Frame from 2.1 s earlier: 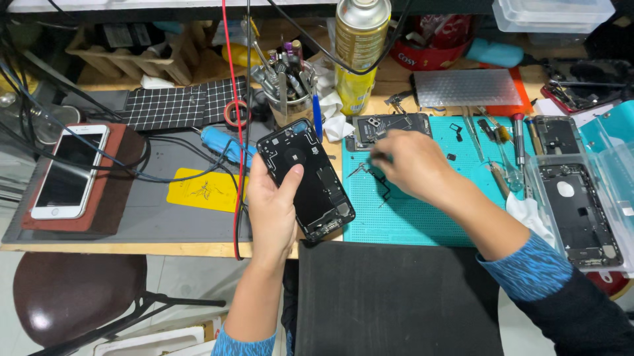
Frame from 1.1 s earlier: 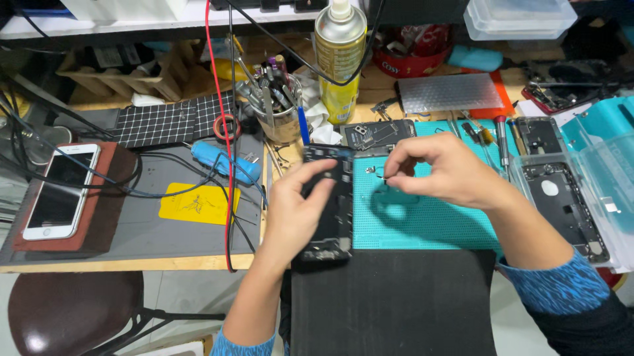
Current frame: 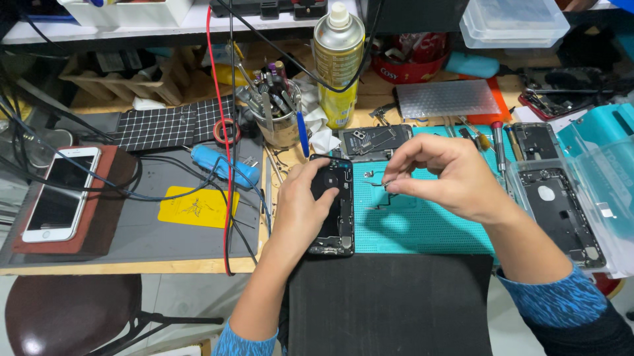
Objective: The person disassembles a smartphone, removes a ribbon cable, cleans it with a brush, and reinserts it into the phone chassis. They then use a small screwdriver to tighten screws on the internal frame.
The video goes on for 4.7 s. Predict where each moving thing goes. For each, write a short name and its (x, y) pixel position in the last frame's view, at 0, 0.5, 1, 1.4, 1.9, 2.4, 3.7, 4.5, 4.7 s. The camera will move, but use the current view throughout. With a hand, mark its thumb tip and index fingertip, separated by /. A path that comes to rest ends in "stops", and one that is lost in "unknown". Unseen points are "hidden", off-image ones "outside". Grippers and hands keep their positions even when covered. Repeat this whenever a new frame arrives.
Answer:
black smartphone chassis: (333, 210) (336, 211) (314, 155) stops
thin black ribbon cable: (386, 193) (383, 189) (402, 169) (432, 166) (422, 142) (407, 128) (398, 119) (372, 137) (369, 135)
small cleaning brush: (486, 149) (486, 149) (488, 139) (490, 131) (492, 121) (529, 52) (435, 111) (407, 148) (403, 152)
left hand: (335, 190)/(326, 160) (332, 196)/(316, 172) (396, 165)/(396, 156) (421, 155)/(420, 152) (415, 132)/(415, 130) (405, 121)/(403, 112) (392, 126)/(407, 116) (377, 138)/(383, 128) (377, 135)/(383, 126)
right hand: (394, 187)/(392, 171) (385, 183)/(391, 168) (403, 165)/(413, 155) (484, 130)/(491, 125) (501, 129)/(521, 121) (525, 66)/(529, 68) (416, 117)/(406, 113) (426, 138)/(422, 132) (415, 143)/(416, 145)

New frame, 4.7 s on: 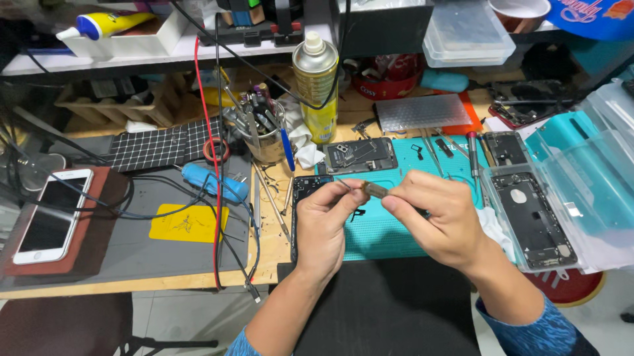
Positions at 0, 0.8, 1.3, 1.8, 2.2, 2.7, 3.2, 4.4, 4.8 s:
thin black ribbon cable: (355, 193) (343, 199) (341, 201) (335, 196) (297, 181) (303, 181) (303, 177) (315, 183) (317, 192)
small cleaning brush: (383, 194) (388, 199) (365, 202) (366, 183) (330, 45) hidden hidden (337, 182) (330, 183)
left hand: (361, 193)/(364, 186) (351, 197)/(356, 193) (345, 202)/(348, 196) (334, 193)/(339, 193) (285, 165)/(289, 160) (295, 166)/(300, 162) (293, 165)/(299, 161) (316, 182)/(323, 179) (312, 188)/(321, 182)
right hand: (387, 202)/(388, 202) (391, 206)/(392, 208) (371, 210)/(376, 213) (377, 190)/(378, 196) (333, 47)/(328, 15) (289, 40)/(302, 47) (282, 39)/(288, 37) (348, 193)/(352, 188) (346, 196)/(348, 190)

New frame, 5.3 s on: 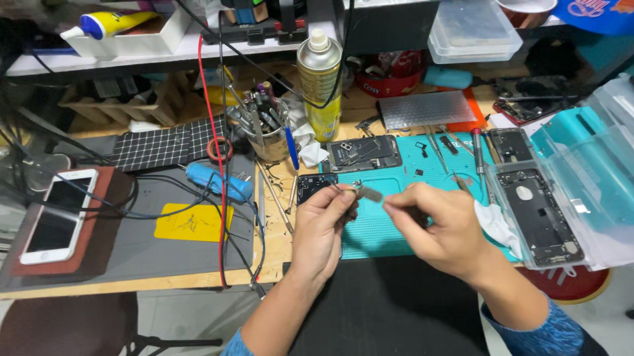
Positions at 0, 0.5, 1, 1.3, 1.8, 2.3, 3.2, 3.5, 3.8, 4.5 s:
thin black ribbon cable: (350, 197) (352, 193) (350, 198) (348, 201) (336, 205) (341, 204) (329, 211) (331, 214) (332, 215) (325, 229)
small cleaning brush: (377, 197) (374, 193) (375, 193) (374, 197) (368, 209) (363, 203) (370, 216) (372, 215) (374, 215) (381, 234)
left hand: (348, 194)/(354, 193) (354, 194)/(360, 192) (349, 196)/(355, 193) (347, 200)/(351, 196) (334, 199)/(340, 197) (338, 201)/(344, 197) (327, 211)/(332, 207) (332, 213)/(336, 210) (331, 214)/(337, 211) (336, 232)/(336, 227)
right hand: (389, 207)/(393, 204) (385, 206)/(385, 199) (388, 205)/(386, 193) (386, 207)/(386, 199) (379, 219)/(375, 211) (379, 216)/(377, 207) (386, 227)/(385, 218) (387, 225)/(389, 216) (391, 226)/(391, 213) (398, 240)/(398, 228)

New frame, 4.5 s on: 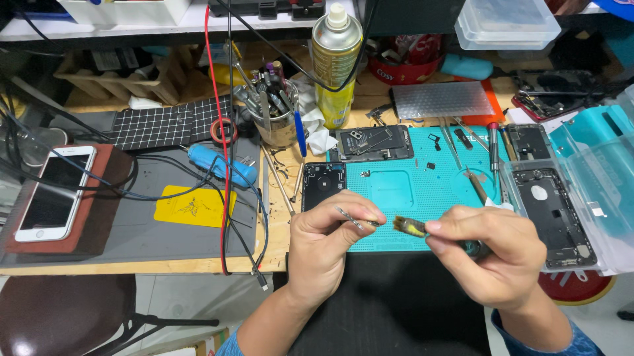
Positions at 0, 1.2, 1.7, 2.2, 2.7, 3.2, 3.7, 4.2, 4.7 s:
thin black ribbon cable: (361, 222) (357, 213) (354, 212) (347, 213) (355, 218) (352, 224) (344, 226) (348, 234) (347, 230)
small cleaning brush: (417, 229) (397, 217) (389, 217) (411, 211) (390, 197) (389, 206) (390, 227) (373, 231) (379, 230)
left hand: (371, 226)/(372, 221) (363, 212)/(367, 209) (366, 216)/(370, 213) (358, 217)/(357, 209) (367, 224)/(364, 212) (367, 236)/(361, 219) (352, 227)/(351, 219) (365, 229)/(364, 225) (366, 231)/(364, 225)
right hand: (433, 236)/(436, 224) (413, 227)/(410, 217) (402, 226)/(401, 216) (422, 225)/(424, 200) (383, 220)/(378, 218) (380, 228)/(378, 220) (404, 235)/(403, 236) (391, 239)/(391, 235) (395, 239)/(393, 235)

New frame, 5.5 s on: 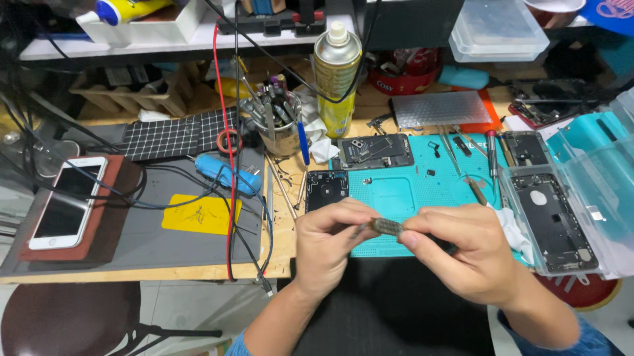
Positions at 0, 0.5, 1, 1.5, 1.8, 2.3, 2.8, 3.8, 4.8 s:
thin black ribbon cable: (360, 229) (358, 222) (346, 226) (352, 244) (353, 240) (353, 237) (352, 193) (344, 180) (345, 168)
small cleaning brush: (393, 229) (390, 220) (421, 215) (426, 235) (414, 242) (394, 235) (497, 135) hidden (417, 121)
left hand: (370, 228)/(369, 223) (366, 220)/(365, 213) (362, 231)/(354, 222) (367, 251)/(360, 237) (371, 248)/(364, 234) (370, 238)/(364, 230) (357, 196)/(359, 189) (337, 169)/(342, 175) (328, 174)/(329, 153)
right hand: (408, 237)/(405, 234) (406, 228)/(403, 231) (436, 221)/(433, 221) (439, 240)/(438, 233) (423, 247)/(422, 241) (407, 241)/(408, 236) (508, 144)/(507, 143) (413, 125)/(419, 119) (358, 165)/(354, 164)

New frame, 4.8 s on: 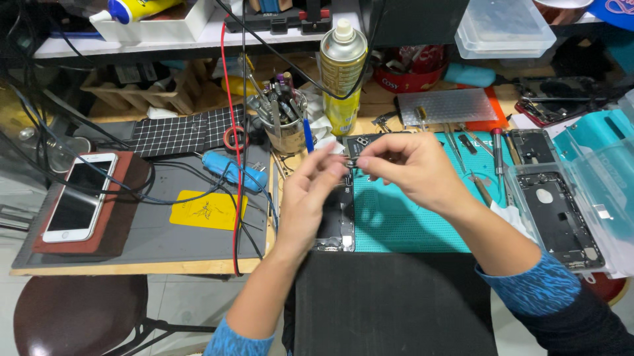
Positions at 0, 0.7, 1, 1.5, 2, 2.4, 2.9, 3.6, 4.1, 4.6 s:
black smartphone chassis: (336, 212) (345, 203) (346, 196) (348, 168) (382, 211) (381, 203) (377, 190) (375, 188) (365, 183) (366, 184)
thin black ribbon cable: (352, 165) (395, 174) (406, 181) (428, 166) (383, 189) (385, 187) (379, 177) (369, 177) (372, 175) (370, 172)
left hand: (335, 171)/(335, 150) (364, 197)/(321, 160) (360, 196)/(317, 152) (371, 164)/(321, 119) (368, 167)/(371, 158) (351, 167)/(363, 159) (337, 167)/(362, 160) (338, 172)/(354, 164) (329, 172)/(343, 158) (333, 174)/(344, 160)
right hand: (364, 162)/(361, 161) (398, 167)/(399, 166) (409, 168)/(407, 169) (440, 144)/(432, 147) (389, 165)/(386, 172) (385, 163)/(386, 167) (386, 148)/(383, 156) (373, 152)/(372, 159) (373, 163)/(376, 161) (371, 160)/(372, 161)

